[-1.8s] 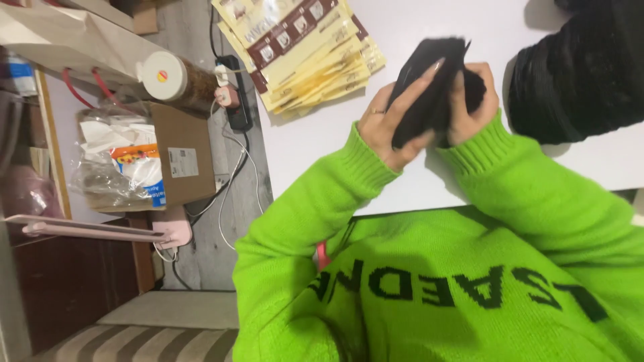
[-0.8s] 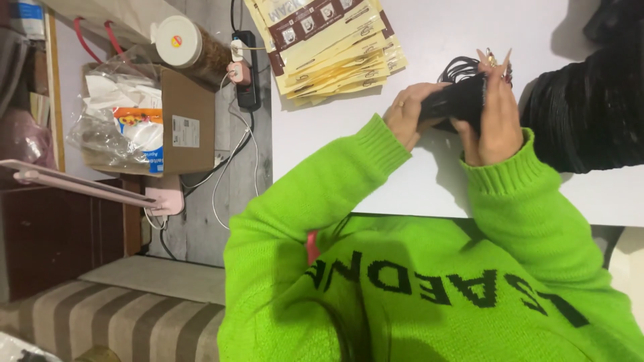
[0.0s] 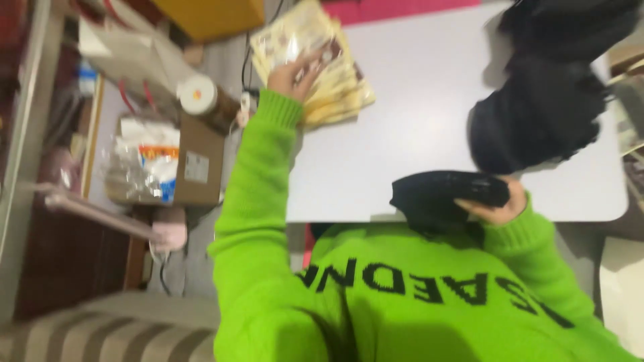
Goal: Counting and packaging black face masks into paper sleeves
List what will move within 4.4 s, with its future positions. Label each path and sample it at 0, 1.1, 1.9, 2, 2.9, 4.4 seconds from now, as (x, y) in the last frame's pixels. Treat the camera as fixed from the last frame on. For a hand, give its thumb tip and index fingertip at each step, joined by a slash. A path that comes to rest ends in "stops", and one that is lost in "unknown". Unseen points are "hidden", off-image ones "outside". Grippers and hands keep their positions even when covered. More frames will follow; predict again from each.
bunch of black face masks: (445, 199) (464, 205) (437, 209) (438, 207) (446, 209) (439, 200)
yellow and brown mask sleeve: (300, 52) (304, 79) (406, 139) (408, 134) (420, 130) (392, 134)
left hand: (316, 71)/(320, 52) (322, 109)/(305, 94) (397, 196)/(406, 185) (399, 191)/(407, 182) (410, 159)/(421, 155) (407, 181)/(396, 160)
right hand: (458, 203)/(470, 186) (474, 196)/(449, 185) (458, 207)/(455, 188) (458, 210)/(458, 185) (459, 207)/(459, 184) (454, 186)/(470, 173)

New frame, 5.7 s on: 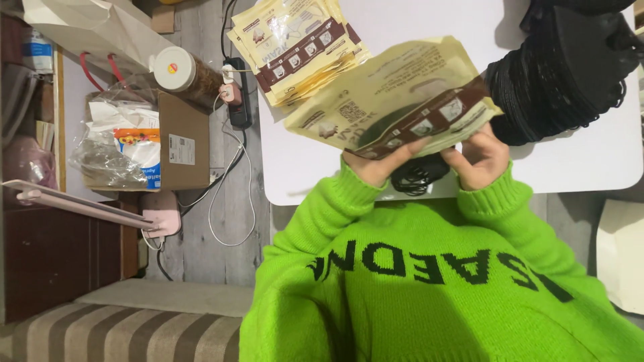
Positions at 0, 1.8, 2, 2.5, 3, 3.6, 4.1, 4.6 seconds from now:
bunch of black face masks: (418, 156) (429, 164) (428, 159) (428, 149) (491, 120) (476, 170) (453, 177) (439, 183)
yellow and brown mask sleeve: (392, 101) (447, 168) (443, 164) (452, 152) (492, 108) (473, 141) (461, 159) (444, 162)
left hand: (442, 154)/(430, 105) (425, 184)/(433, 147) (434, 178)/(435, 146) (432, 172)/(436, 138) (419, 149)/(402, 113) (488, 152)/(484, 130) (468, 153)/(461, 146) (447, 147)/(419, 145)
right hand: (444, 152)/(452, 134) (457, 182)/(460, 157) (452, 169)/(457, 153) (495, 165)/(497, 146) (582, 115)/(561, 73) (541, 129)/(502, 137) (525, 131)/(494, 138) (479, 136)/(478, 148)

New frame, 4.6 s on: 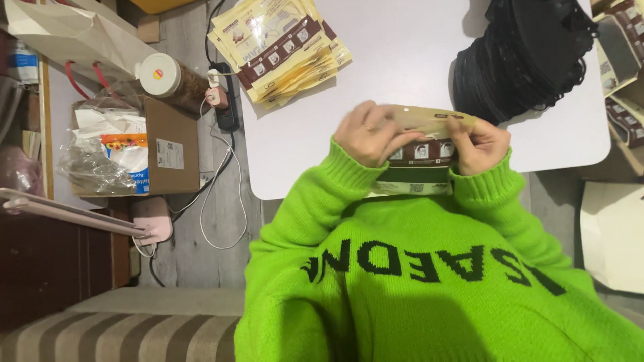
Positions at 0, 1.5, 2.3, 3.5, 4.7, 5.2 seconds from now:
bunch of black face masks: (415, 169) (392, 172) (400, 167) (404, 163) stops
yellow and brown mask sleeve: (418, 149) (394, 162) (400, 162) (405, 157) stops
left hand: (419, 133)/(392, 133) (387, 135)/(387, 125) (388, 134)/(392, 126) (382, 125)/(380, 115) (379, 133)/(383, 122) (370, 134)/(380, 122)
right hand: (449, 121)/(450, 134) (417, 127)/(417, 109) (403, 127)/(401, 122) (420, 114)/(421, 105) stops

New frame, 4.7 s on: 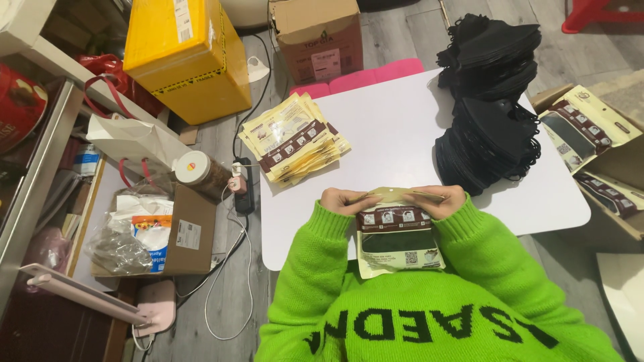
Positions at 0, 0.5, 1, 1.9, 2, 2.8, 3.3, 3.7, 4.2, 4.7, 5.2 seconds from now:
yellow and brown mask sleeve: (397, 230) (397, 230) (397, 230) (396, 230) (396, 230) (395, 231) (395, 236) (395, 235) (406, 217) outside (605, 188)
left hand: (371, 208)/(373, 199) (364, 210)/(371, 199) (361, 211)/(371, 200) (364, 211)/(371, 198) (369, 210)/(372, 197) (378, 204)/(375, 196) (365, 213)/(381, 199) (371, 214)/(384, 199) (375, 198)/(378, 183) (378, 202)/(386, 185) (381, 201)/(386, 183)
right hand: (407, 196)/(406, 189) (406, 194)/(405, 187) (403, 193)/(403, 184) (404, 191)/(403, 183) (400, 193)/(400, 186) (410, 194)/(407, 189) (388, 204)/(385, 198) (400, 203)/(395, 197) (426, 251)/(421, 205) outside (585, 200)/(600, 200)

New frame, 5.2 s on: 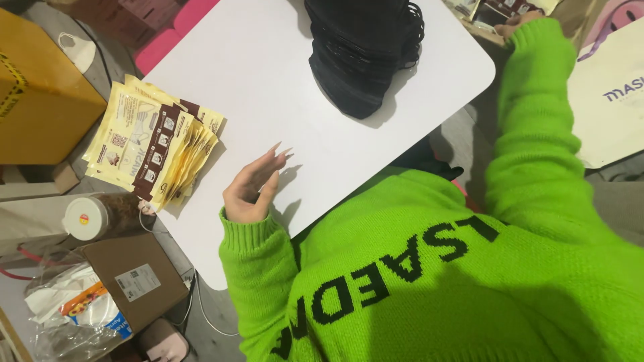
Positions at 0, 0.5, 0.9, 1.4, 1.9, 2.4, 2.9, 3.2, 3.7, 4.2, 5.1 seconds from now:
yellow and brown mask sleeve: (508, 10) (463, 39) (463, 39) hidden hidden hidden hidden hidden hidden hidden hidden
black face mask: hidden hidden (350, 27) (324, 26) (286, 154) (289, 165) (290, 166) (293, 164) (300, 157) (296, 155) hidden
black face mask: hidden hidden hidden hidden hidden hidden (331, 31) (329, 30) (348, 23) (317, 78) (276, 152)
left hand: (278, 177)/(272, 153) (266, 166)/(257, 153) (279, 166)/(268, 155) (291, 180)/(286, 163) (281, 175)/(277, 158) (275, 174)/(287, 186) (279, 175)/(281, 193) (280, 173)/(283, 189) (280, 173)/(277, 159) (273, 172)/(272, 158) (273, 169)/(272, 157)
right hand: (493, 32)/(507, 24) (480, 3)/outside (352, 61)/(354, 25) (345, 60)/(343, 45) (299, 199)/(289, 187) (348, 109)/(341, 94) (349, 58)/(350, 24) (348, 63)/(342, 39) (364, 49)/(358, 32) (378, 101)/(375, 93) (293, 194)/(275, 188)

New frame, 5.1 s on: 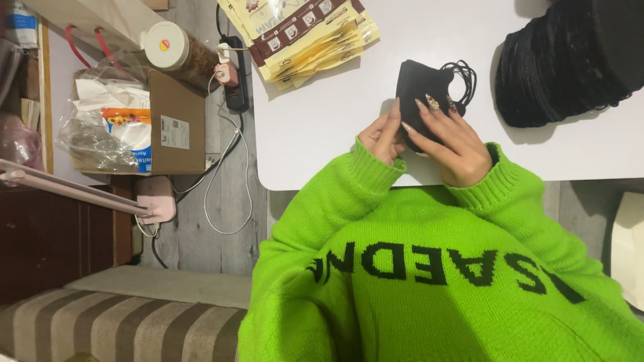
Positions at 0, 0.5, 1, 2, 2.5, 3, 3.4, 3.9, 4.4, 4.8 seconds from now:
black face mask: (425, 101) (426, 103) (430, 114) (431, 114) (432, 113) (433, 111) hidden hidden hidden hidden
black face mask: hidden hidden (624, 19) (619, 31) (631, 22) (524, 71) (443, 108) (438, 109) (432, 109) (432, 112)
right hand: (424, 149)/(406, 133) (411, 168)/(406, 140) (591, 60)/outside (603, 60)/(625, 35) (627, 62)/(632, 45) unknown

